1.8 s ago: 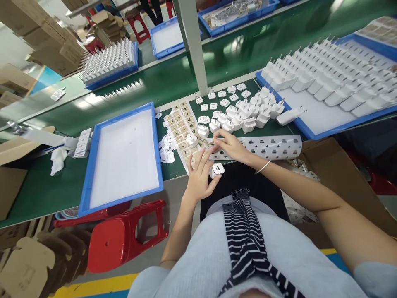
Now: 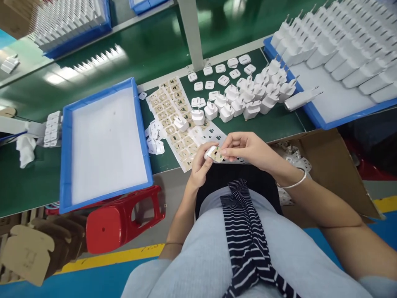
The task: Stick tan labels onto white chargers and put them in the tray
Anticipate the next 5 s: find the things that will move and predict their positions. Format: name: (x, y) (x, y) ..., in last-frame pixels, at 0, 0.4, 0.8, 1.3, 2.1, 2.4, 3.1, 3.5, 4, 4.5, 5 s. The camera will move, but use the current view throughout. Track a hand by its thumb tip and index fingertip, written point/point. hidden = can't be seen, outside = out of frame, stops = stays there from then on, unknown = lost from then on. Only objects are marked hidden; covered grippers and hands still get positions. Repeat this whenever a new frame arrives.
white charger: (211, 153) (211, 154) (211, 155) (211, 156) (212, 155) (211, 157) (208, 155) (183, 143) (212, 127) (211, 124) (211, 124)
white label backing sheet: (214, 135) (214, 135) (214, 135) (214, 135) (214, 135) (214, 135) (214, 135) (236, 143) (261, 146) (261, 145) (262, 149)
left hand: (210, 159)/(216, 145) (212, 161)/(218, 145) (213, 161)/(221, 146) (214, 162)/(221, 146) (215, 163)/(222, 147) (213, 163)/(220, 151) (212, 157)/(213, 150) (194, 148)/(184, 134) (219, 132)/(214, 115) (238, 147)/(237, 140) (239, 144)/(237, 144)
right hand: (217, 154)/(225, 154) (213, 154)/(224, 154) (213, 155)/(224, 154) (213, 155)/(224, 153) (213, 156)/(226, 154) (211, 158)/(229, 150) (220, 152)/(220, 150) (217, 159)/(218, 144) (264, 151)/(250, 150) (258, 151)/(245, 149) (257, 154)/(245, 152)

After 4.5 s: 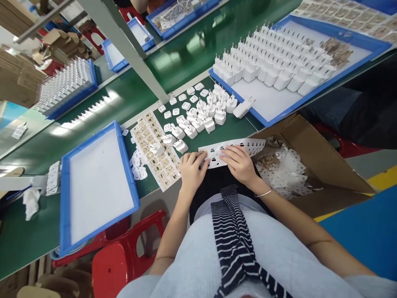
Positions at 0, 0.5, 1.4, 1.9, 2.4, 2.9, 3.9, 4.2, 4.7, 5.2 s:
white label backing sheet: (230, 152) (232, 156) (229, 157) (283, 168) hidden hidden hidden hidden hidden hidden
tan label: (204, 154) (207, 158) (204, 156) (204, 153) (198, 153) (202, 163) (215, 177) (218, 180) (220, 178) (227, 175)
white charger: hidden hidden hidden hidden (293, 74) (295, 76) (199, 168) (192, 173) (195, 185) (204, 182)
left hand: (209, 159)/(207, 153) (208, 156)/(208, 156) (200, 154)/(201, 159) (200, 152)/(199, 155) (192, 154)/(193, 157) (194, 160)/(197, 159) (205, 172)/(200, 161) (197, 177)/(191, 167) (206, 181)/(194, 178) (214, 189)/(206, 177)
right hand: (228, 158)/(218, 159) (229, 161)/(219, 162) (234, 162)/(225, 162) (276, 165)/(279, 159) (288, 75)/(292, 69) (280, 76)/(281, 78) (214, 168)/(211, 171) (220, 178)/(217, 179) (221, 178)/(224, 177) (227, 171)/(229, 164)

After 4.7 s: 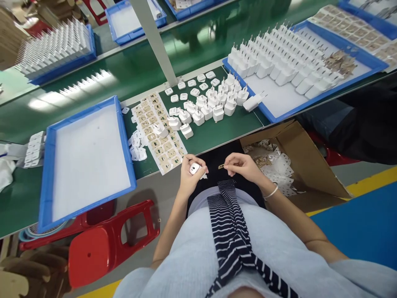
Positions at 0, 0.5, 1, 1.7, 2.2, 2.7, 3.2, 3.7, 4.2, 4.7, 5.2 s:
tan label: (221, 166) (231, 162) (230, 160) (214, 164) (212, 168) (211, 169) (211, 170) (212, 170) (210, 169) (199, 170) (194, 173)
white charger: (197, 170) (208, 166) (210, 168) (207, 165) (206, 169) (205, 170) (206, 171) (206, 170) (206, 169) (198, 171) (194, 173)
left hand: (209, 167)/(197, 163) (218, 174)/(209, 162) (217, 175)/(209, 161) (213, 178)/(212, 153) (214, 181)/(214, 156) (213, 184)/(214, 158) (214, 185)/(215, 159) (215, 185)/(217, 159) (210, 182)/(214, 158) (206, 167)/(206, 167) (206, 169)/(204, 172)
right hand: (222, 167)/(224, 166) (232, 158)/(233, 152) (231, 155)/(232, 156) (217, 157)/(223, 158) (215, 161)/(222, 162) (214, 162)/(221, 164) (214, 162)/(222, 164) (215, 163)/(222, 165) (214, 165)/(218, 166) (214, 161)/(217, 162) (215, 167)/(217, 167)

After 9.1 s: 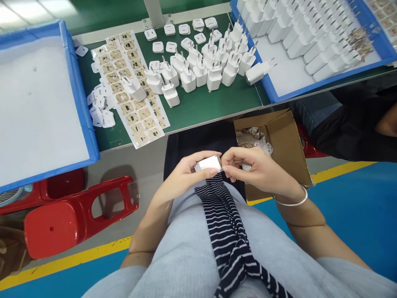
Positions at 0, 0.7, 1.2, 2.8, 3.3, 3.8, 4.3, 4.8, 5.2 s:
tan label: (220, 162) (222, 162) (229, 159) hidden (294, 84) (291, 86) stops
white charger: (208, 165) (212, 164) (218, 161) (281, 77) (290, 80) (286, 82) stops
white charger: (258, 72) (258, 72) (258, 72) hidden hidden hidden (244, 55) (253, 106) (234, 123)
left hand: (219, 172)/(221, 156) (219, 168)/(225, 156) (226, 168)/(230, 155) (270, 81)/(282, 82) (278, 87)/(291, 83) (269, 69)/(301, 62) (256, 70)/(252, 65) (259, 104)/(251, 88) (232, 120)/(234, 116)
right hand: (223, 170)/(227, 173) (228, 161)/(233, 165) (230, 161)/(233, 168) (243, 163)/(243, 159) unknown

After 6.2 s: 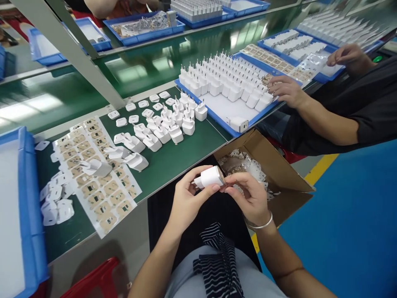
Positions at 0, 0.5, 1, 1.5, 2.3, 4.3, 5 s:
white charger: (212, 177) (214, 183) (215, 182) (216, 181) (218, 177) (236, 123) (236, 123)
left hand: (221, 185)/(213, 168) (223, 191)/(217, 174) (226, 186)/(220, 175) (224, 185)/(220, 174) (220, 188)/(217, 171) (234, 83)/(235, 90) (192, 186)/(190, 174)
right hand: (227, 188)/(226, 184) (228, 187)/(230, 192) (229, 186)/(230, 192) (231, 181)/(232, 188) (244, 175)/(244, 175) (241, 180)/(242, 178) (207, 136)/(209, 139)

